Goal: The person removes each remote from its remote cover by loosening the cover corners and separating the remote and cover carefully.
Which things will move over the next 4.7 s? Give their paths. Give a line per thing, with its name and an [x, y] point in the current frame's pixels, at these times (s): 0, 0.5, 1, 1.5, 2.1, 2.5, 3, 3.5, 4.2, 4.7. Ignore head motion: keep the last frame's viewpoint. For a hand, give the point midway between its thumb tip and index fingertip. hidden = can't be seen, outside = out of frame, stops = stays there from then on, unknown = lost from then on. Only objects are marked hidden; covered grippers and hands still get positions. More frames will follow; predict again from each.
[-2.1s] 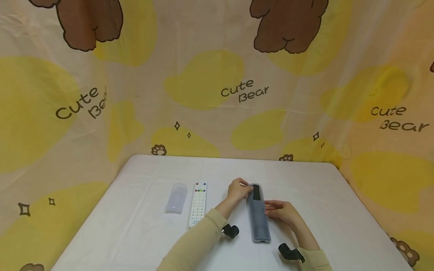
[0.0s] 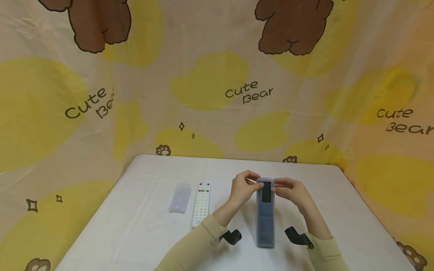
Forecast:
black remote control: [265, 213] [266, 213] [266, 213] [266, 214] [266, 214] [267, 214] [267, 214] [267, 215] [265, 206] [264, 198]
translucent remote cover: [265, 215] [266, 215] [266, 215] [266, 215] [266, 215] [267, 215] [267, 215] [267, 217] [264, 207] [263, 200]
left hand: [260, 181] [260, 182] [260, 182] [260, 182] [260, 182] [261, 182] [259, 182] [258, 183] [258, 175] [258, 172]
right hand: [271, 185] [269, 181] [270, 181] [271, 180] [271, 180] [271, 181] [271, 181] [270, 181] [273, 176] [273, 173]

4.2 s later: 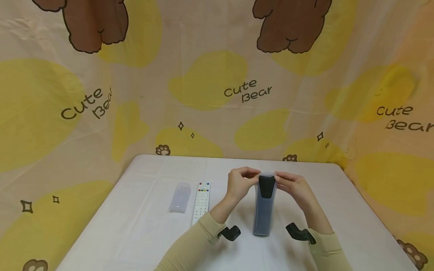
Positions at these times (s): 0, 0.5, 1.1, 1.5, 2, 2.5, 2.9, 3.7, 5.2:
left hand: [257, 174] [257, 172] [256, 172] [256, 173] [256, 174] [255, 176] [253, 181] [252, 185] [251, 194]
right hand: [272, 175] [272, 172] [272, 174] [273, 174] [271, 174] [272, 176] [272, 182] [273, 187] [270, 198]

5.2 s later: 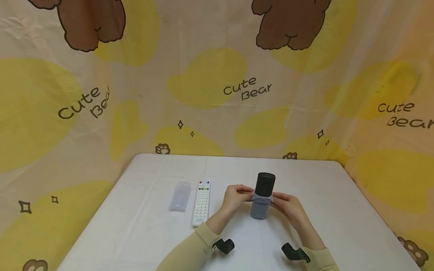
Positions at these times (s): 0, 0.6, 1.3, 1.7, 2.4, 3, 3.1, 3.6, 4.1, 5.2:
left hand: [251, 193] [251, 195] [250, 198] [250, 200] [249, 202] stops
right hand: [270, 196] [269, 199] [268, 201] [268, 203] [267, 205] [267, 208] [266, 208] [267, 205] [270, 188] [267, 175]

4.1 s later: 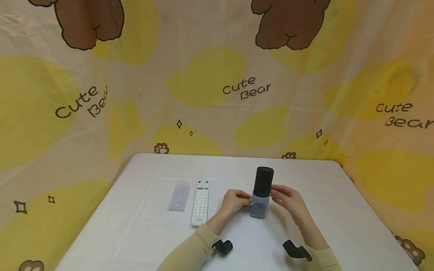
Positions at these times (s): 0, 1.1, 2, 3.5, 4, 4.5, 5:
black remote control: [261, 193] [262, 194] [267, 190] [267, 190] [270, 188] [274, 189] [275, 193]
translucent remote cover: [259, 205] [260, 206] [259, 203] [254, 202] [255, 196] [253, 192] [253, 187]
left hand: [248, 201] [249, 204] [248, 199] [244, 197] [243, 193] [242, 188] [241, 182]
right hand: [269, 188] [266, 175] [279, 171] [285, 175] [290, 178] [294, 184] [296, 191]

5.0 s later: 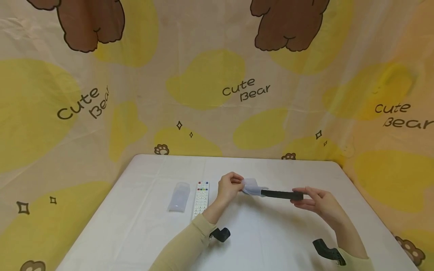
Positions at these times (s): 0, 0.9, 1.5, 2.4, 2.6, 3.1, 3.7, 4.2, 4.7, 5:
black remote control: [275, 193] [270, 198] [268, 198] [268, 199] stops
translucent remote cover: [252, 187] [252, 182] [250, 181] [249, 179] [248, 179] [247, 178] [246, 177] [245, 176] stops
left hand: [241, 183] [239, 175] [237, 173] [235, 171] [235, 171] [233, 171] [232, 169] [231, 169] stops
right hand: [296, 191] [287, 206] [285, 209] [284, 211] stops

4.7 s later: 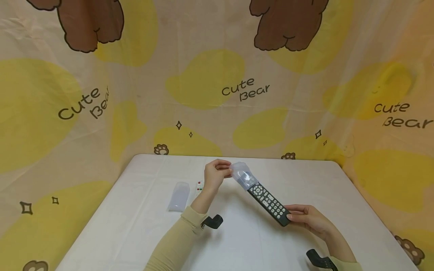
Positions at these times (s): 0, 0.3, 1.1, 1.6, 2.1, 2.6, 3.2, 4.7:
translucent remote cover: [243, 175] [242, 175] [240, 174] [240, 174] [238, 174] [236, 174] [227, 170] [240, 198]
left hand: [229, 168] [228, 167] [225, 165] [225, 165] [224, 165] [222, 166] [214, 163] [230, 185]

